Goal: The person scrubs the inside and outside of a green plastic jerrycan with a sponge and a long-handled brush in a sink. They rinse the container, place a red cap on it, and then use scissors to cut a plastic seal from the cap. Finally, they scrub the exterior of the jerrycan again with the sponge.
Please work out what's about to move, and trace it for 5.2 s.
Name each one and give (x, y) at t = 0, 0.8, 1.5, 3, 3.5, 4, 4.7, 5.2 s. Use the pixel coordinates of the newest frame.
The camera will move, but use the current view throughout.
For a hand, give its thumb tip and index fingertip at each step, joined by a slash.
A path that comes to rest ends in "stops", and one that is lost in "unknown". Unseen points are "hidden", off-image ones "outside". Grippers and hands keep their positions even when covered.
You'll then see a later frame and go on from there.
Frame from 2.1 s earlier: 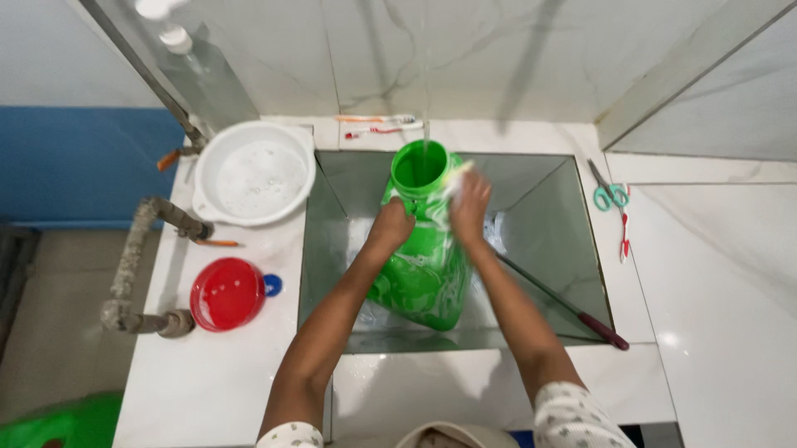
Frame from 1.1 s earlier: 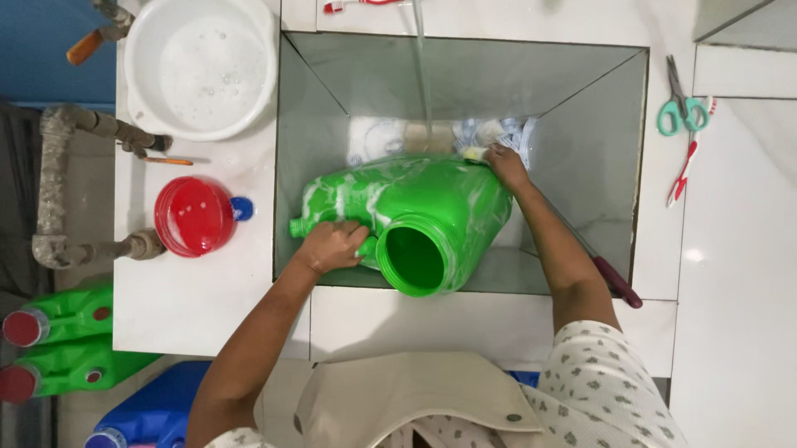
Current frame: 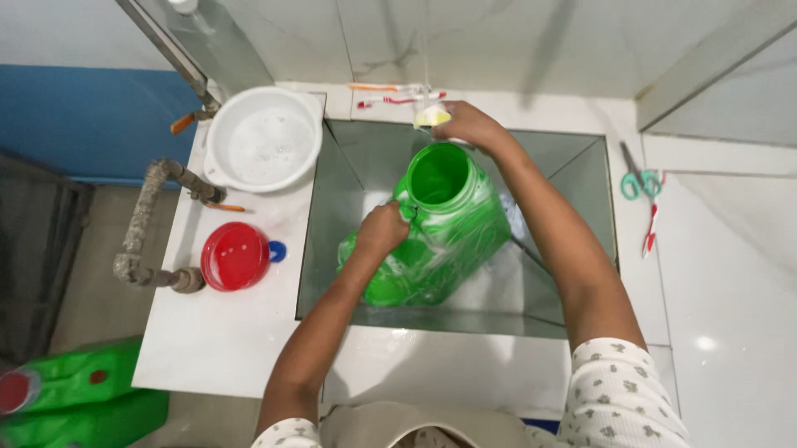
green plastic jerrycan: (430, 230) (429, 215) (426, 215) (425, 204) (454, 203) (458, 201) (432, 202) (405, 220)
yellow and green sponge: (431, 117) (402, 112) hidden (262, 138) stops
left hand: (402, 218)/(396, 213) (422, 184)/(403, 178) (420, 184)/(400, 177) (414, 175)/(400, 157) (451, 175)/(455, 152) (453, 163)/(456, 141) (427, 168)/(410, 161) (368, 194)/(358, 198)
right hand: (433, 141)/(431, 129) (418, 118)/(406, 110) (419, 120)/(411, 119) (411, 99)/(405, 109) (408, 96)/(404, 105) (419, 102)/(412, 106) (426, 108)/(422, 116) (425, 113)/(419, 119)

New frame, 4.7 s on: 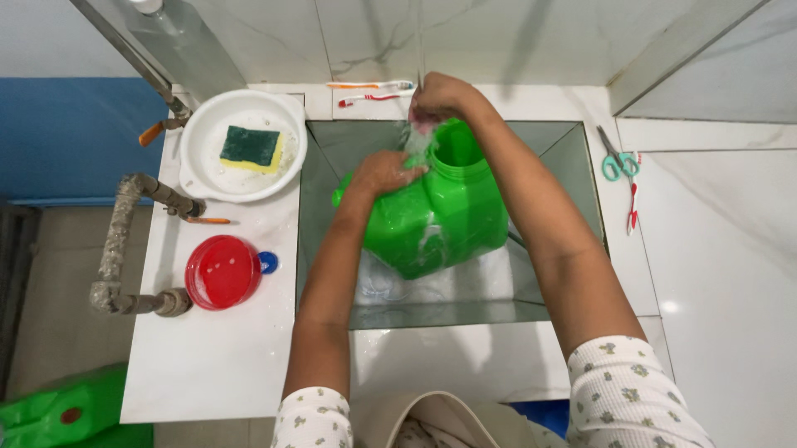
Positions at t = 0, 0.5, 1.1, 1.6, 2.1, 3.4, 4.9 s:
green plastic jerrycan: (430, 205) (402, 225) (430, 208) (433, 206) (464, 207) (429, 207) (450, 223)
red and white toothbrush: (633, 199) (633, 199) (633, 199) (678, 184) (495, 194) (650, 225) (650, 225)
long brush with maroon handle: (517, 251) (517, 251) (517, 251) (517, 251) (517, 251) (517, 251) (731, 134)
left hand: (423, 171)/(404, 164) (363, 201)/(352, 205) (406, 181)/(380, 176) (422, 181)/(399, 176) (464, 193)/(464, 187) (396, 186)/(390, 182) (441, 199)/(440, 194)
right hand: (419, 110)/(415, 118) (419, 116)/(413, 122) (456, 114)/(452, 113) (654, 209)/(659, 204) (508, 239)/(503, 205) (607, 265)/(620, 255) outside

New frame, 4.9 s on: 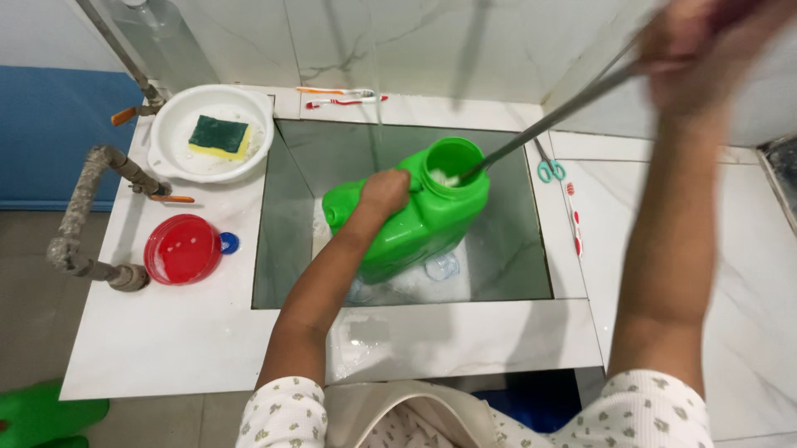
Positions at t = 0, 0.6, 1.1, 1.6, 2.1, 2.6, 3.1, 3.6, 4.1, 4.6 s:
green plastic jerrycan: (408, 214) (396, 222) (399, 224) (396, 222) (394, 223) (395, 225) (394, 224) (403, 217) (427, 209) (412, 213)
long brush with maroon handle: (585, 97) (488, 192) (483, 183) (499, 195) (480, 194) (495, 193) (482, 186) (495, 166) (641, 182) (658, 227)
left hand: (399, 192)/(399, 188) (384, 218)/(386, 206) (385, 223)/(385, 215) (381, 226)/(382, 214) (375, 229)/(378, 217) (377, 228)/(379, 215) (378, 224)/(377, 213) (385, 216)/(385, 205) (424, 188)/(423, 188) (392, 186)/(390, 185)
right hand: outside (499, 201)/(496, 225) (489, 207)/(483, 228) (496, 222)/(494, 241) (470, 216)/(471, 236) (480, 218)/(482, 236) (474, 221)/(473, 240) (484, 204)/(476, 224) outside/(784, 226) outside

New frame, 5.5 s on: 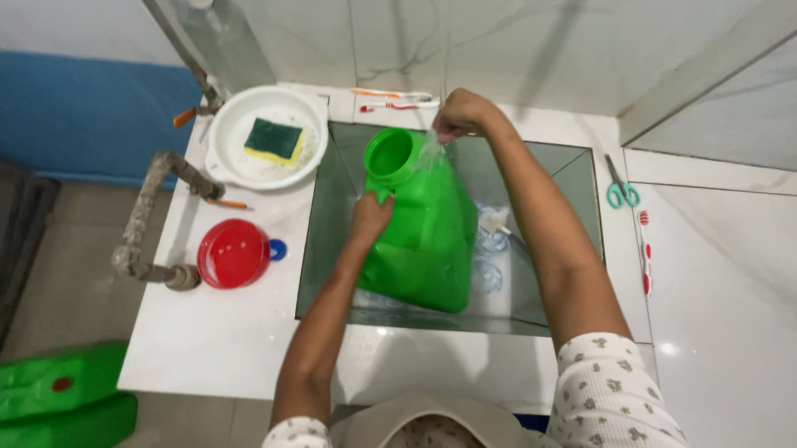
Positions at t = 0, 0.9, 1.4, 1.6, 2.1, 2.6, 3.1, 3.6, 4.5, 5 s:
green plastic jerrycan: (417, 227) (427, 231) (420, 223) (376, 160) (309, 184) (326, 201) (426, 221) (441, 186) (423, 238) (412, 229)
left hand: (395, 198)/(382, 202) (406, 186)/(398, 202) (351, 235)/(361, 238) (320, 243)/(340, 243) (203, 296)/(229, 287) (224, 314)/(246, 300) (249, 245)/(257, 206) (527, 231)/(518, 147) (403, 227)/(395, 214) (395, 223)/(381, 213)
right hand: (433, 129)/(438, 130) (431, 150)/(434, 148) (402, 174)/(405, 131) (367, 61)/(372, 1) (349, 37)/(376, 16) (366, 53)/(389, 35) (515, 186)/(506, 174) (502, 196)/(503, 176) (421, 182)/(416, 178) (426, 92)/(425, 92)

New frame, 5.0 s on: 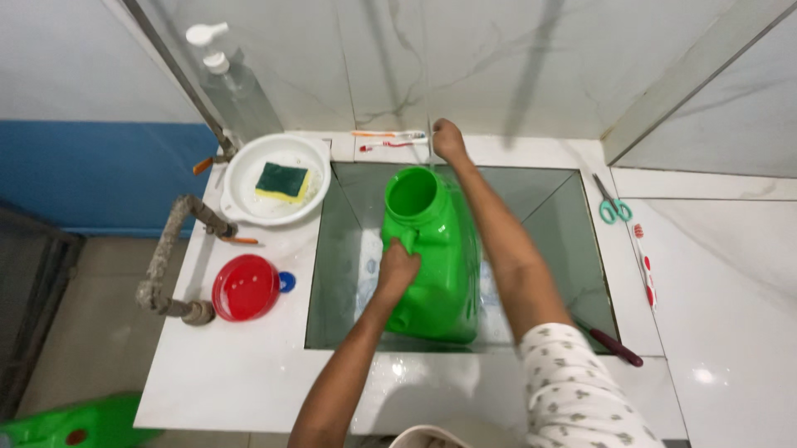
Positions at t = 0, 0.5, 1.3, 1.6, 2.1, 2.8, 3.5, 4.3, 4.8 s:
green plastic jerrycan: (430, 259) (433, 258) (451, 246) (451, 248) (425, 262) (428, 259) (342, 203) (321, 228) (337, 197)
left hand: (413, 255)/(399, 246) (412, 238)/(396, 231) (439, 203)/(438, 186) (432, 207)/(438, 188) (396, 232)/(386, 235) (364, 273)/(379, 277) (243, 308)/(276, 296) (208, 342)/(239, 327) (234, 311)/(261, 296)
right hand: (433, 131)/(432, 131) (424, 152)/(424, 156) (428, 147)/(426, 155) (431, 147)/(425, 153) (430, 152)/(427, 157) (402, 212)/(402, 172) (384, 45)/(394, 13) (381, 85)/(400, 71) (378, 58)/(396, 42)

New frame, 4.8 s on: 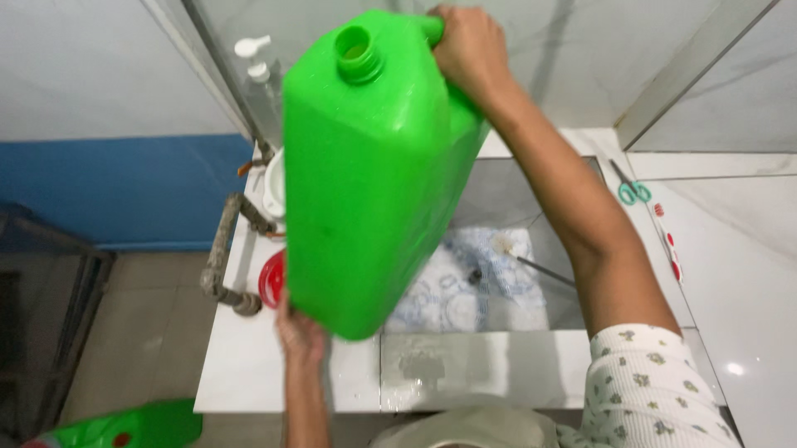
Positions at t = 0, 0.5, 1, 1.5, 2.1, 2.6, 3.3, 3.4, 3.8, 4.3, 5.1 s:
green plastic jerrycan: (376, 174) (392, 180) (397, 202) (505, 230) (522, 192) (522, 196) (527, 192) (523, 194) (501, 208) (528, 190) (573, 180)
orange valve lever: (278, 234) (278, 234) (278, 234) (278, 234) (260, 230) (245, 228) hidden hidden hidden (256, 237) (256, 245)
left hand: (281, 287)/(302, 276) (303, 288)/(319, 280) (316, 301)/(334, 290) (442, 210)/(420, 177) (287, 216)/(287, 213) (233, 225)/(230, 218) (258, 230)/(227, 221) (259, 230)/(226, 220) (257, 229)/(229, 220) (290, 236)/(269, 227) (404, 247)/(404, 227)
right hand: (415, 42)/(430, 28) (425, 48)/(442, 30) (420, 73)/(431, 53) (511, 175)/(507, 176) (485, 227)/(479, 227) (485, 236)/(479, 234) (484, 240)/(480, 236) (484, 241)/(480, 236) (486, 243)/(483, 238) (488, 239)/(487, 232) (501, 242)/(502, 231)

